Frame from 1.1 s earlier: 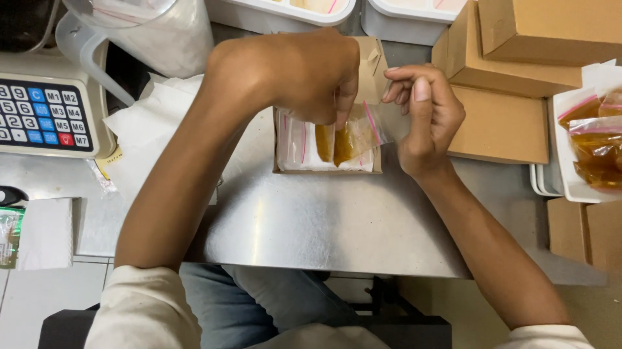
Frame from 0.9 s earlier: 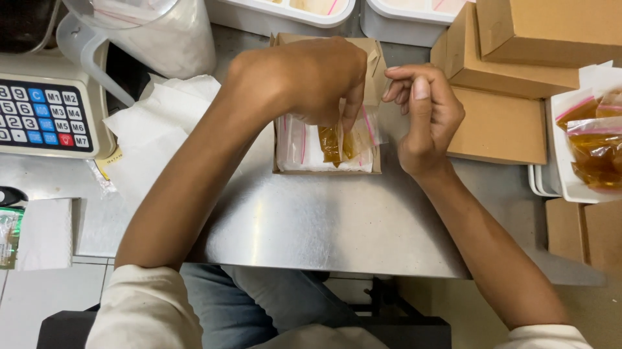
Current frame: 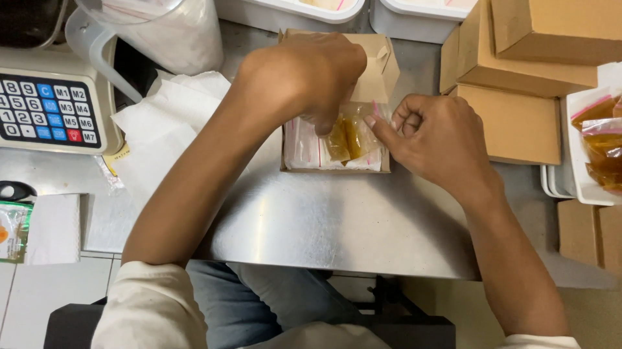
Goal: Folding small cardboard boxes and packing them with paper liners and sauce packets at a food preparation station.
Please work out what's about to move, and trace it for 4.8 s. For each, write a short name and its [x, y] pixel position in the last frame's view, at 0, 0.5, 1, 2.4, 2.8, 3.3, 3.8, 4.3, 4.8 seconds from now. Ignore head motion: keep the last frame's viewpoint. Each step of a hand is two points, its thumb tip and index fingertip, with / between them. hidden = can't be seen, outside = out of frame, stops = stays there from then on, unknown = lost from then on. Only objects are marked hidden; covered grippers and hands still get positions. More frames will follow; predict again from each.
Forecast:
small brown cardboard box with hinged lid: [336, 129] [336, 129] [336, 129] [329, 149] [318, 160] [321, 176] [333, 176] [328, 183] [322, 186]
clear zip packet of amber sauce: [350, 138] [339, 143] [332, 138] [325, 184] [325, 184] [325, 184] hidden hidden hidden
left hand: [314, 133]/[323, 104] [315, 111]/[335, 74] [286, 37]/[257, 39] [320, 160]/[250, 86] [362, 192]/[242, 152] [361, 210]/[262, 156] [360, 215]/[291, 154] [357, 213]/[287, 155] [350, 210]/[287, 150]
right hand: [372, 118]/[401, 136] [345, 131]/[357, 138] [324, 160]/[317, 160] [391, 142]/[391, 88] [377, 173]/[376, 134] [370, 185]/[379, 142] [381, 192]/[386, 144] [378, 203]/[377, 156] [374, 211]/[368, 167]

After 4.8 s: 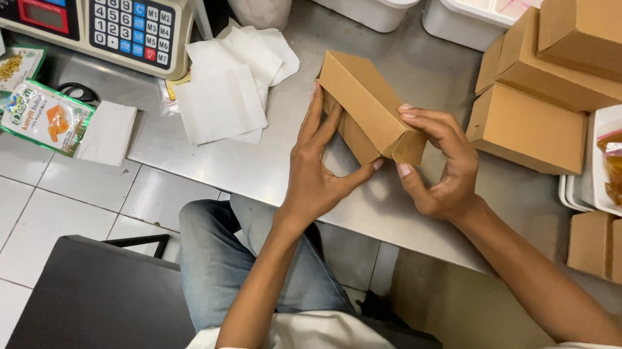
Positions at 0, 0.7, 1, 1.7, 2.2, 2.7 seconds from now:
left hand: [379, 162]/[337, 92] [374, 156]/[354, 109] [375, 152]/[371, 131] [378, 160]/[380, 136] [357, 155]/[342, 148] [364, 153]/[363, 108]
right hand: [404, 159]/[408, 118] [399, 158]/[402, 119] [394, 159]/[405, 116] [389, 155]/[388, 116] [386, 157]/[380, 123] [381, 156]/[384, 135]

